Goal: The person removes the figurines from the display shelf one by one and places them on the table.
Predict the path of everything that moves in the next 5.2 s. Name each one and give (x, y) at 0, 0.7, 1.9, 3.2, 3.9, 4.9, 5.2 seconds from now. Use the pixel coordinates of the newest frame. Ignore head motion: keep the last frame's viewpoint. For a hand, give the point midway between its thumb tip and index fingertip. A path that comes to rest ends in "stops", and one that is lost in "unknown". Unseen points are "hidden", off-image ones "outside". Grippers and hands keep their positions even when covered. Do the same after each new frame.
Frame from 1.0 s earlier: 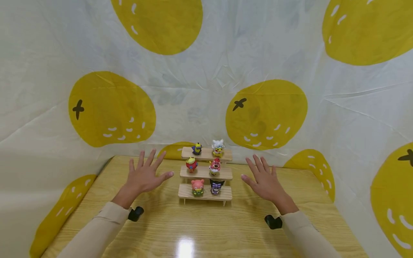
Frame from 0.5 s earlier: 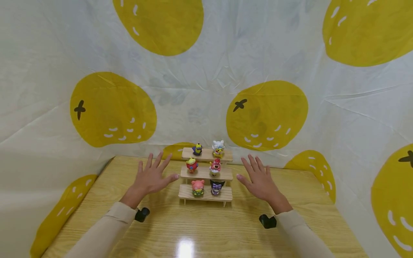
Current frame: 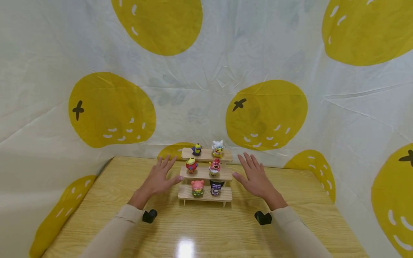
white-hooded yellow figurine: (217, 149) (217, 149) (218, 149) (224, 149) (229, 149) (237, 150) (240, 149)
right hand: (241, 164) (236, 158) (220, 147) (226, 146) (232, 147) (240, 148) (242, 148)

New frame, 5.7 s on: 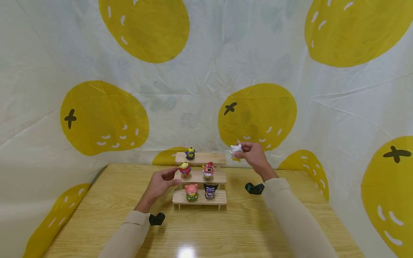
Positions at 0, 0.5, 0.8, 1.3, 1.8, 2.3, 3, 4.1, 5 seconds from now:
white-hooded yellow figurine: (236, 152) (240, 153) (243, 153) (247, 154) (251, 156) (255, 158) (259, 161) (261, 164) (263, 168)
right hand: (239, 150) (243, 151) (245, 151) (250, 153) (254, 154) (258, 157) (262, 160) (264, 163) (266, 167)

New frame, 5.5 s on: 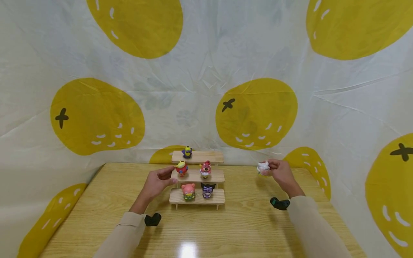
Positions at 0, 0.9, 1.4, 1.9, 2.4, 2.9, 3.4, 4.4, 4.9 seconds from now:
white-hooded yellow figurine: (263, 168) (263, 171) (263, 172) (262, 173) (261, 175) stops
right hand: (266, 167) (266, 169) (266, 171) (265, 172) (264, 173) stops

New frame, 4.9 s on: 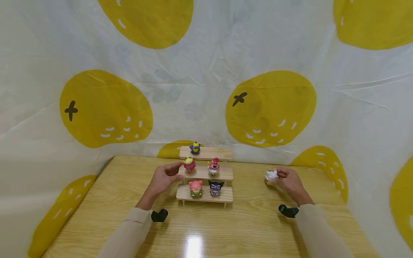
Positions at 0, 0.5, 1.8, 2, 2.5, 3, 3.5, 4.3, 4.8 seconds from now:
right hand: (275, 176) (276, 176) (279, 165) (277, 164) (270, 162) (261, 159) (250, 154) (228, 148) (222, 146)

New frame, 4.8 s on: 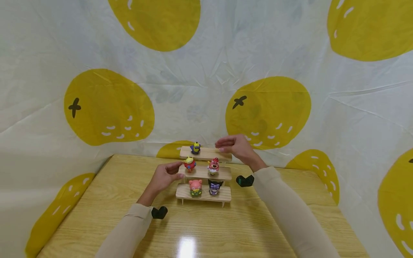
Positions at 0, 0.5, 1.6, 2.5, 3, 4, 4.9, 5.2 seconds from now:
yellow figurine with dark blue cape: (196, 148) (196, 148) (196, 148) (195, 149) (195, 149) (201, 148) (207, 149) (209, 148)
right hand: (222, 146) (216, 146) (206, 146) (198, 146) (198, 146) (203, 146) (210, 146) (212, 146)

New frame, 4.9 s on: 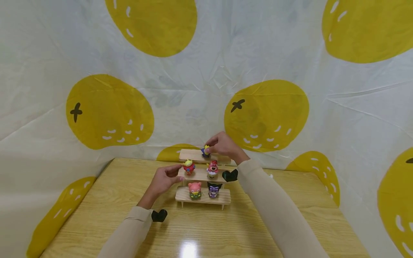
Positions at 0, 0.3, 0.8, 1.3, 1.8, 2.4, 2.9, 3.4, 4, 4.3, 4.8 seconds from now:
yellow figurine with dark blue cape: (206, 151) (208, 151) (211, 151) (215, 152) (219, 152) (223, 153) (226, 152) (229, 153) (233, 153) (234, 153) (238, 154)
right hand: (208, 149) (210, 149) (214, 149) (217, 150) (221, 150) (226, 150) (229, 150) (232, 150) (236, 150) (238, 151) (242, 151)

